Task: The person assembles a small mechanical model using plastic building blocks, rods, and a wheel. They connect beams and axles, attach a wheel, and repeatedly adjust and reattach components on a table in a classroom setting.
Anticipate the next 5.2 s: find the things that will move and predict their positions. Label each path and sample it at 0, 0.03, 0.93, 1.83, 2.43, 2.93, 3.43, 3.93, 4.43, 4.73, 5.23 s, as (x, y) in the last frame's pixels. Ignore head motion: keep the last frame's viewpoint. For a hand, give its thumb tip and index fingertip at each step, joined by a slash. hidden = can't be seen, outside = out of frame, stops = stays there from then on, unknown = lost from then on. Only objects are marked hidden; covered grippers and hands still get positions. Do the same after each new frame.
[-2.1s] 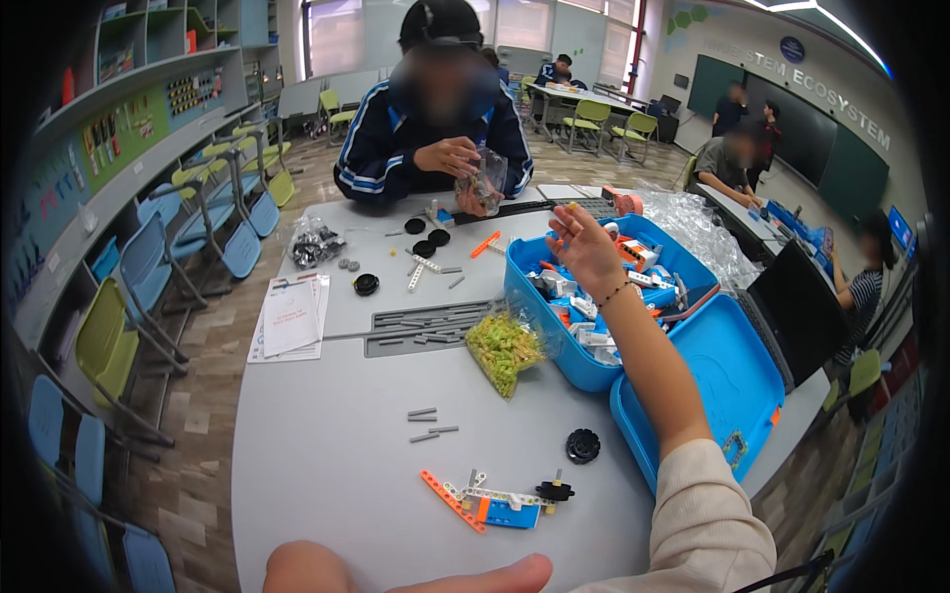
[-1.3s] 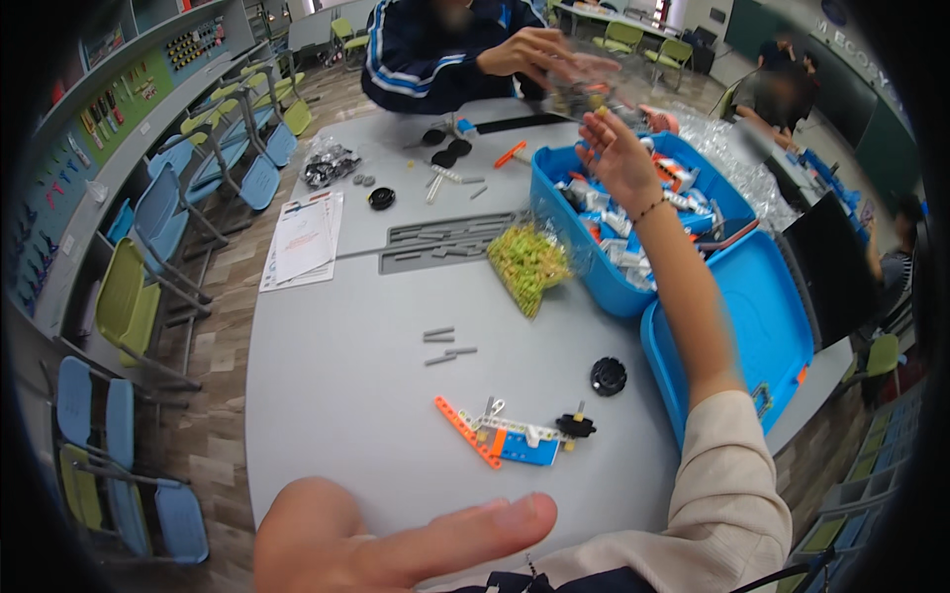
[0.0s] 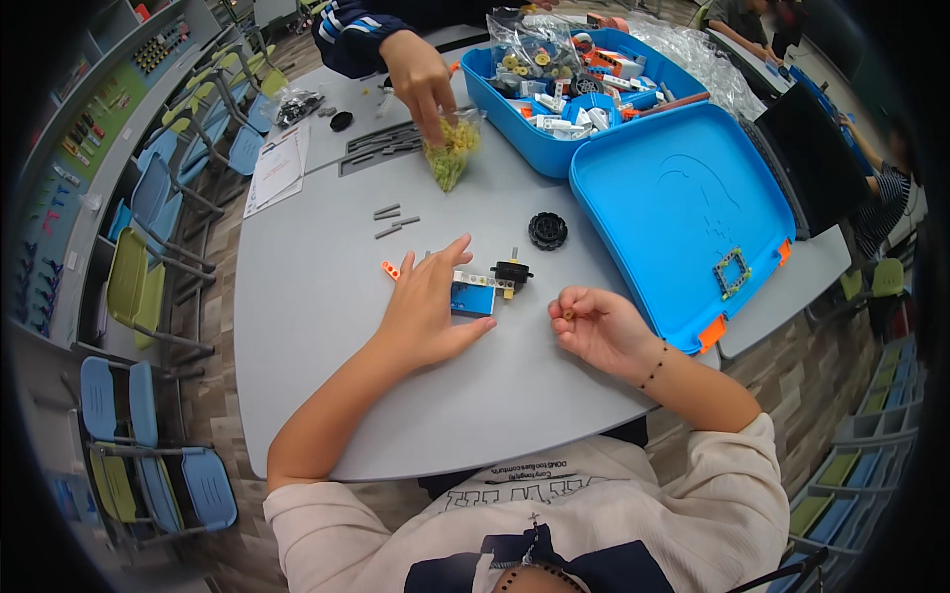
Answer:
black wheel: (511, 271) (511, 271) (530, 322) (523, 341) (530, 334) (540, 333) (576, 352) (518, 398) (482, 427) (369, 330) (342, 308)
blue motor block with white beam: (473, 295) (473, 295) (485, 318) (480, 306) (482, 302) (482, 302) (536, 309) stops
small yellow bushing: (508, 294) (508, 294) (514, 344) (501, 354) (434, 316) (367, 263) stops
small yellow bushing: (568, 313) (566, 312) hidden hidden hidden hidden (588, 352) (533, 390) hidden hidden hidden
long gray axle: (514, 255) (514, 255) hidden hidden (516, 338) (526, 337) (559, 354) (539, 387) (500, 411) (382, 316) (353, 295)
left hand: (480, 320)/(467, 246) (484, 322)/(467, 247) (487, 348)/(496, 270) (502, 352)/(481, 352) (437, 328)/(430, 319) (366, 276)/(361, 247) (533, 409)/(529, 347) (543, 424)/(542, 368) (504, 441)/(495, 405) (398, 343)/(373, 305) (366, 314)/(342, 282)
right hand: (575, 304)/(571, 300) (568, 308)/(565, 303) (521, 340)/(516, 324) (536, 342)/(545, 357) (543, 332)/(558, 350) (554, 330)/(565, 339) (593, 348)/(606, 360) (536, 398)/(538, 394) (519, 403)/(535, 416) (531, 304)/(550, 313) (452, 217)/(469, 210)

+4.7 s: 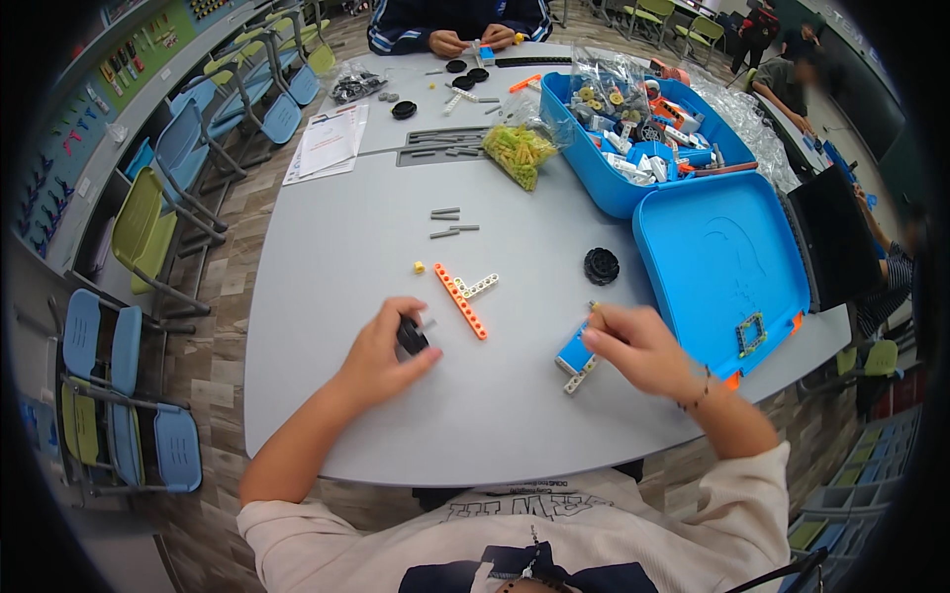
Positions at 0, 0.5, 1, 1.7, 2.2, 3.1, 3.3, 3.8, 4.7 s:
black wheel: (411, 337) (382, 307) (416, 353) (420, 379) (409, 335) (400, 296) (405, 303) (430, 320) (429, 327)
long gray axle: (427, 325) (396, 296) (436, 351) (415, 348) (400, 346) (406, 290) (414, 296) (432, 314) (433, 324)
left hand: (436, 354)/(417, 311) (404, 318)/(384, 280) (435, 374)/(425, 311) (443, 403)/(434, 341) (422, 351)/(413, 321) (414, 320)/(399, 275) (415, 329)/(401, 283) (427, 349)/(419, 308) (426, 354)/(413, 325)
right hand: (584, 339)/(596, 350) (505, 238)/(521, 234) (465, 354)/(457, 328) (457, 394)/(459, 380) (484, 262)/(472, 247) (466, 277)/(442, 266) (428, 315)/(432, 280) (425, 346)/(449, 309) (422, 352)/(439, 312)

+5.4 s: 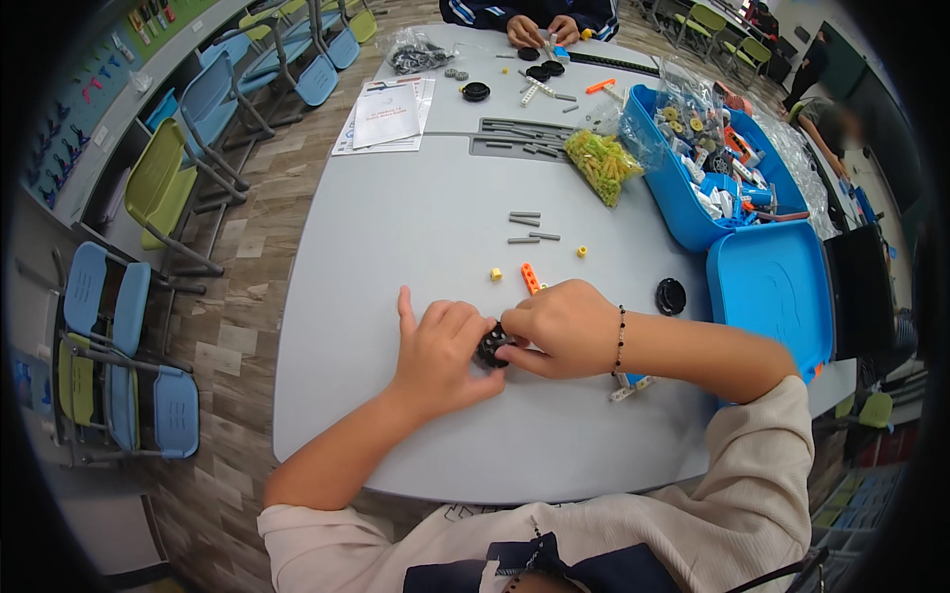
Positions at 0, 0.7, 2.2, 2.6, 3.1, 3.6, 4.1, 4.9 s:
black wheel: (493, 344) (533, 518) (468, 277) (520, 328) (597, 369) (650, 390) (657, 382) (638, 380)
long gray axle: (517, 412) (543, 514) (531, 259) (611, 274) stops
short gray axle: (545, 236) (545, 236) hidden (540, 347) (619, 386) (647, 390) (669, 393) (653, 403)
left hand: (494, 367)/(486, 333) (543, 530)/(555, 489) (470, 292)/(475, 270) (537, 358)/(528, 335) (598, 394)/(602, 370) (642, 411)/(660, 379) (643, 400)/(659, 371) (621, 396)/(644, 372)
right hand: (508, 358)/(519, 337) (572, 535)/(598, 513) (550, 276)/(550, 276) (553, 367)/(561, 361) (622, 396)/(613, 408) (658, 398)/(644, 416) (654, 401)/(657, 405) (658, 418)/(659, 385)

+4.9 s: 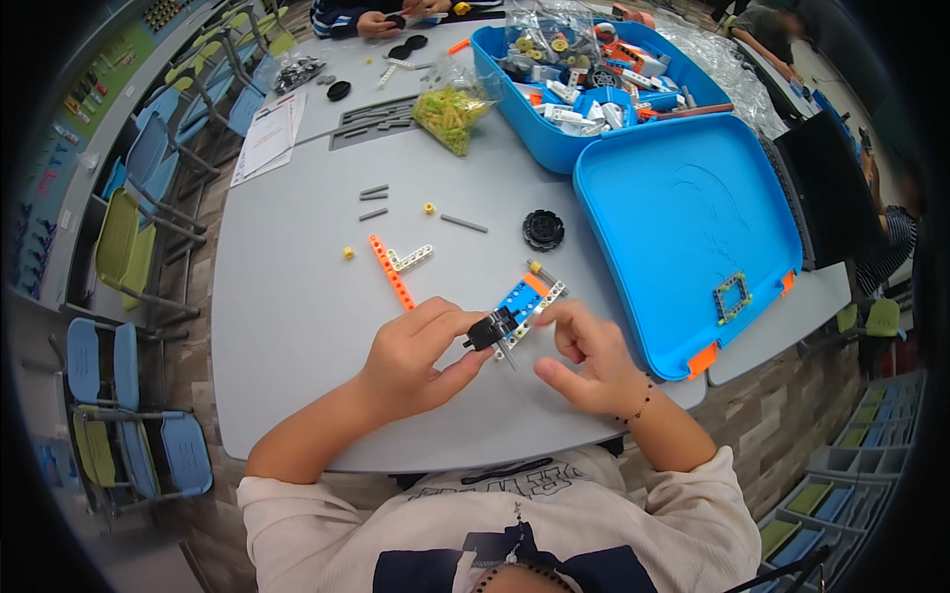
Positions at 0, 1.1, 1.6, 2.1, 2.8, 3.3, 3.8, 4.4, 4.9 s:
black wheel: (490, 329) (530, 399) (533, 408) (544, 440) (547, 415) (587, 364) (555, 362) (573, 380) (585, 374)
blue motor block with white beam: (522, 302) (522, 302) (522, 302) (522, 302) (522, 302) (553, 295) (536, 325) (535, 342) (542, 342)
short gray axle: (506, 353) (538, 426) (545, 431) (546, 460) (544, 401) (572, 359) (539, 355) (557, 376) (568, 373)
left hand: (480, 349)/(488, 319) (516, 426)/(514, 401) (522, 430)/(530, 395) (525, 459)/(541, 428) (513, 432)/(534, 367) (510, 339)/(539, 293) (523, 359)/(530, 323) (535, 375)/(542, 360) (541, 382)/(546, 363)
right hand: (534, 370)/(534, 331) (532, 448)/(537, 390) (537, 453)/(547, 386) (532, 477)/(545, 427) (539, 440)/(555, 395) (596, 365)/(567, 356) (570, 357)/(539, 357) (585, 371)/(544, 370) (593, 362)/(558, 367)

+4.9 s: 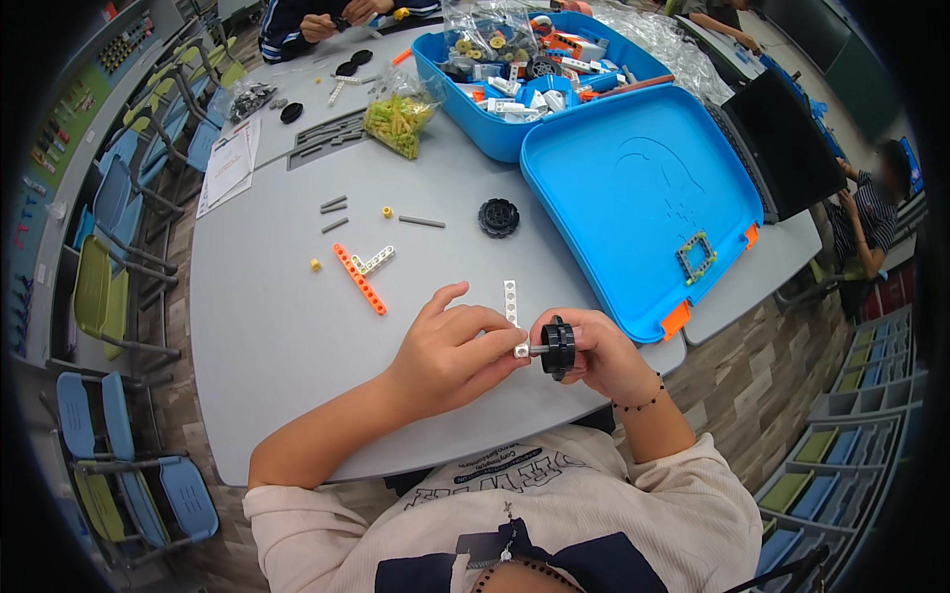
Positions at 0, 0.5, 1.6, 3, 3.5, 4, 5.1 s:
black wheel: (558, 347) (542, 333) (524, 308) (517, 329) (511, 327) (486, 304) (555, 219)
blue motor block with white beam: (509, 320) (504, 307) (493, 327) (488, 354) (480, 352) (456, 331) (494, 372)
short gray axle: (540, 348) hidden (521, 310) (514, 311) (509, 313) (482, 288) hidden
left hand: (516, 362)/(517, 342) (519, 348)/(517, 328) (500, 334)/(515, 283) (497, 352)/(512, 299) (492, 348)/(504, 295) (480, 339)/(483, 278) (508, 349)/(508, 332)
right hand: (564, 334)/(531, 344) (548, 310)/(526, 309) (529, 342)/(521, 290) (525, 355)/(513, 315) (540, 342)/(523, 292) (513, 321)/(492, 288) (560, 250)/(569, 221)

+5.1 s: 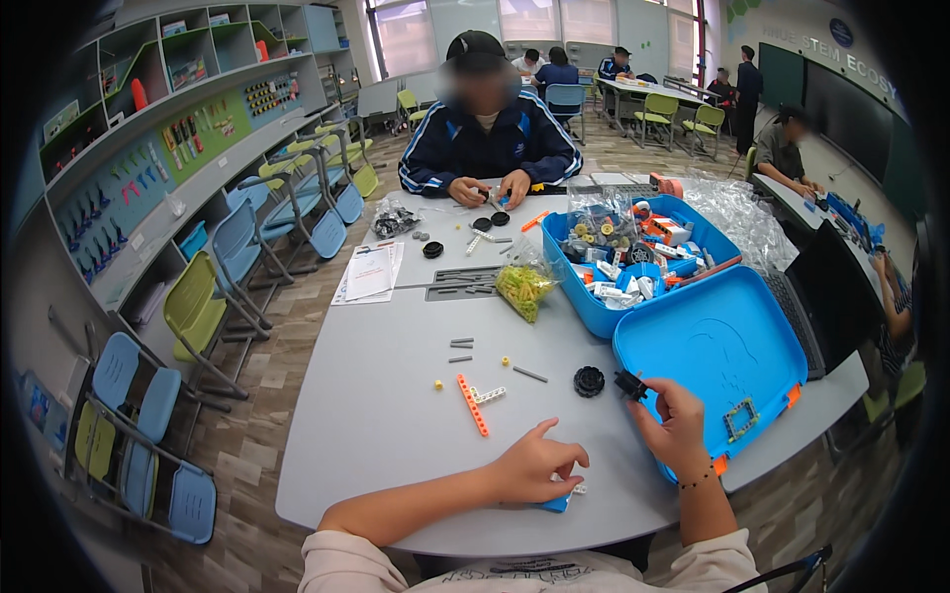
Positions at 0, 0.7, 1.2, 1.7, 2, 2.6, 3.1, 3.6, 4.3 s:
black wheel: (631, 385) (545, 412) (466, 351) (468, 359) (468, 362) (454, 360) (458, 422) (465, 541) (464, 563)
short gray axle: hidden (548, 421) (465, 361) (471, 366) hidden hidden hidden hidden (476, 553)
left hand: (575, 480)/(578, 468) (537, 430)/(533, 398) (460, 362)/(461, 349) (466, 372)/(460, 354) (465, 371)/(458, 363) (442, 359)/(458, 351) (439, 419)/(466, 412) (448, 549)/(479, 521) (493, 585)/(474, 531)
right hand: (630, 409)/(640, 388) (556, 426)/(561, 403) (467, 367)/(481, 353) (473, 374)/(482, 358) (470, 373)/(482, 361) (470, 370)/(472, 358) (484, 428)/(499, 417) (491, 541)/(505, 519) (483, 556)/(504, 558)

